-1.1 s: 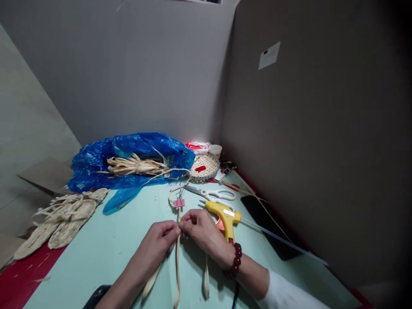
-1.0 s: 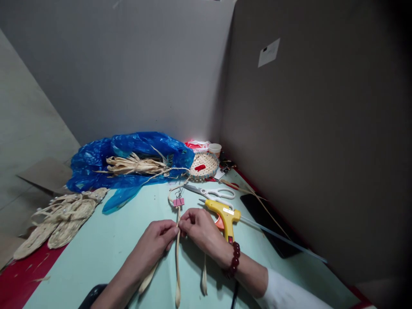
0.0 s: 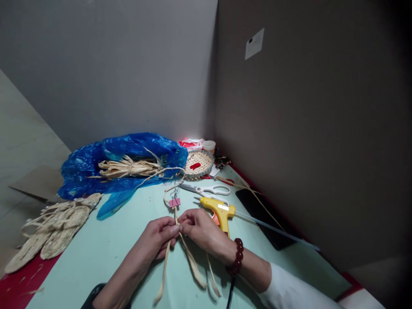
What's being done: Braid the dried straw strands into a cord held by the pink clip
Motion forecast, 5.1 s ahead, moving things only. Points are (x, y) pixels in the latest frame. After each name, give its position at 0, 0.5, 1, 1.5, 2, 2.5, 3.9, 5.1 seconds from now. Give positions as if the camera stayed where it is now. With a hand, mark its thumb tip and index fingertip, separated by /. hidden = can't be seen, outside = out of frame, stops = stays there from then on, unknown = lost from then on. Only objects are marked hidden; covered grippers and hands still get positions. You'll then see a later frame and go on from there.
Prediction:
yellow hot glue gun: (221, 211) (221, 211) (221, 211) (221, 211) (221, 211) (221, 211) (216, 210) (216, 197)
left hand: (184, 224)/(178, 233) (180, 227)/(170, 236) (178, 226)/(171, 238) (178, 229)/(170, 239) (180, 230)/(170, 238) (179, 226)/(172, 240) (179, 227)/(169, 242) unknown
right hand: (182, 228)/(176, 228) (188, 231)/(188, 238) (178, 260)/(173, 252) (181, 231)/(181, 244) (180, 260)/(178, 258) (193, 233)/(198, 244) (209, 218)/(216, 198) (216, 199)/(215, 198)

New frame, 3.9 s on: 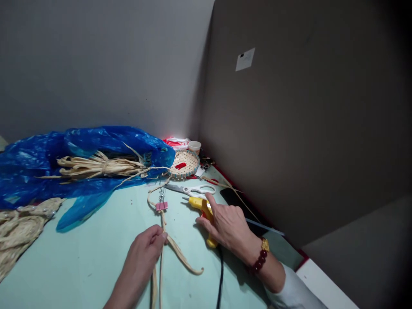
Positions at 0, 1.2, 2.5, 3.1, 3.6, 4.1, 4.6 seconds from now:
braided straw strands: (164, 233) hidden (170, 233) (171, 233) (173, 231) (171, 235) (171, 238)
yellow hot glue gun: (206, 209) (206, 197) stops
right hand: (200, 218)/(206, 198) (208, 199)/(207, 198) (173, 231)/(178, 245) (176, 237)/(183, 246) (174, 236)/(169, 249) (179, 236)/(179, 244) (179, 264)/(171, 261)

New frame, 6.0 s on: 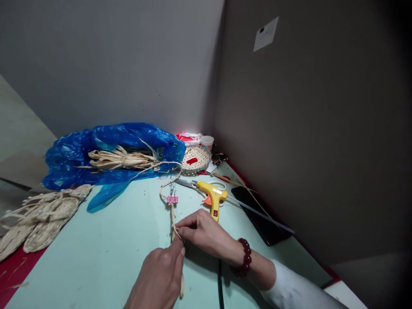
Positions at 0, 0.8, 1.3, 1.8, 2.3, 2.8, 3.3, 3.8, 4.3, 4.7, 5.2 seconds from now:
left hand: (184, 247)/(188, 265) (179, 229)/(176, 236) (178, 229)/(169, 240) (178, 231)/(174, 243) (180, 231)/(174, 246) (178, 242)/(175, 263) (181, 248)/(172, 271) (181, 236)/(177, 239) (179, 229)/(171, 243) (178, 230)/(170, 247) (179, 236)/(174, 250)
right hand: (184, 233)/(188, 247) (183, 233)/(181, 247) (188, 236)/(190, 243) (174, 273)/(170, 265) (178, 231)/(177, 241) (183, 232)/(179, 242) (178, 234)/(175, 244) (181, 237)/(177, 237) (186, 236)/(188, 244) (180, 274)/(176, 269) (179, 231)/(182, 247)

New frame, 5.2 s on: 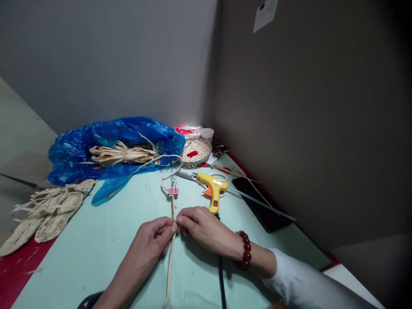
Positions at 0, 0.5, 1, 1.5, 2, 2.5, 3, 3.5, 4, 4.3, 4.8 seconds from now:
braided straw strands: (174, 222) (177, 223) (175, 222) (175, 229) (176, 228) (174, 225) (174, 226) (175, 228) (176, 226) (174, 231) (174, 231)
left hand: (179, 226)/(175, 238) (183, 239)/(178, 258) (174, 220)/(172, 230) (181, 227)/(172, 238) (182, 231)/(174, 240) (181, 232)/(176, 243) (179, 231)/(167, 249) (185, 250)/(179, 271) (178, 227)/(176, 237) (178, 228)/(172, 239) (180, 232)/(170, 244)
right hand: (179, 220)/(183, 235) (184, 226)/(195, 235) (180, 228)/(175, 242) (184, 232)/(184, 236) (179, 254)/(179, 256) (179, 224)/(175, 231) (178, 227)/(179, 239) (184, 233)/(193, 244) (178, 232)/(174, 244) (184, 236)/(182, 248) (184, 248)/(186, 251)

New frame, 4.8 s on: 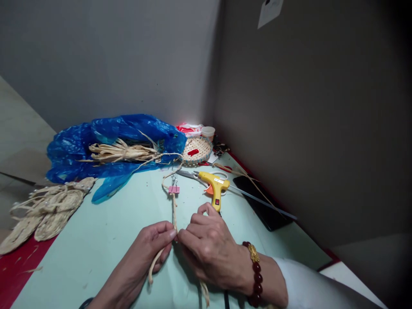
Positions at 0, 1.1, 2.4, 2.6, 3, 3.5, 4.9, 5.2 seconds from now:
left hand: (182, 230)/(173, 242) (181, 235)/(172, 253) (183, 230)/(178, 239) (182, 231)/(175, 241) (181, 232)/(173, 246) (186, 237)/(179, 248) (175, 231)/(175, 244) (183, 232)/(183, 237)
right hand: (187, 246)/(188, 250) (181, 228)/(185, 240) (182, 239)/(181, 232) (188, 237)/(188, 240) (189, 267)/(184, 262) (183, 235)/(179, 232) (182, 237)/(178, 249) (183, 239)/(179, 254)

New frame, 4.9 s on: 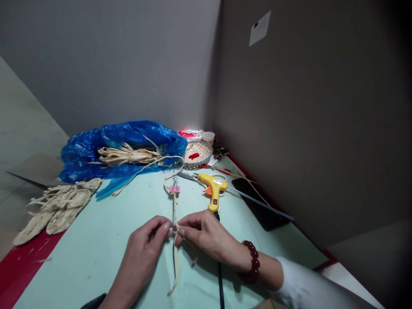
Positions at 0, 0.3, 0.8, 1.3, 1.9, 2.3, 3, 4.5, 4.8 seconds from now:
braided straw strands: (175, 226) (176, 228) (174, 230) (174, 231) (176, 229) (178, 228) (178, 229) (176, 236) (174, 234)
left hand: (174, 226)/(173, 239) (181, 228)/(181, 233) (178, 230)/(168, 246) (181, 233)/(172, 242) (184, 238)/(177, 250) (182, 237)/(175, 251) (186, 263)/(186, 277) (183, 235)/(173, 247) (181, 235)/(170, 245)
right hand: (180, 232)/(176, 244) (181, 234)/(177, 249) (184, 241)/(188, 247) (177, 253)/(178, 251) (181, 233)/(178, 239) (183, 229)/(185, 236) (182, 235)/(186, 239) (180, 260)/(185, 268) (177, 276)/(182, 272)

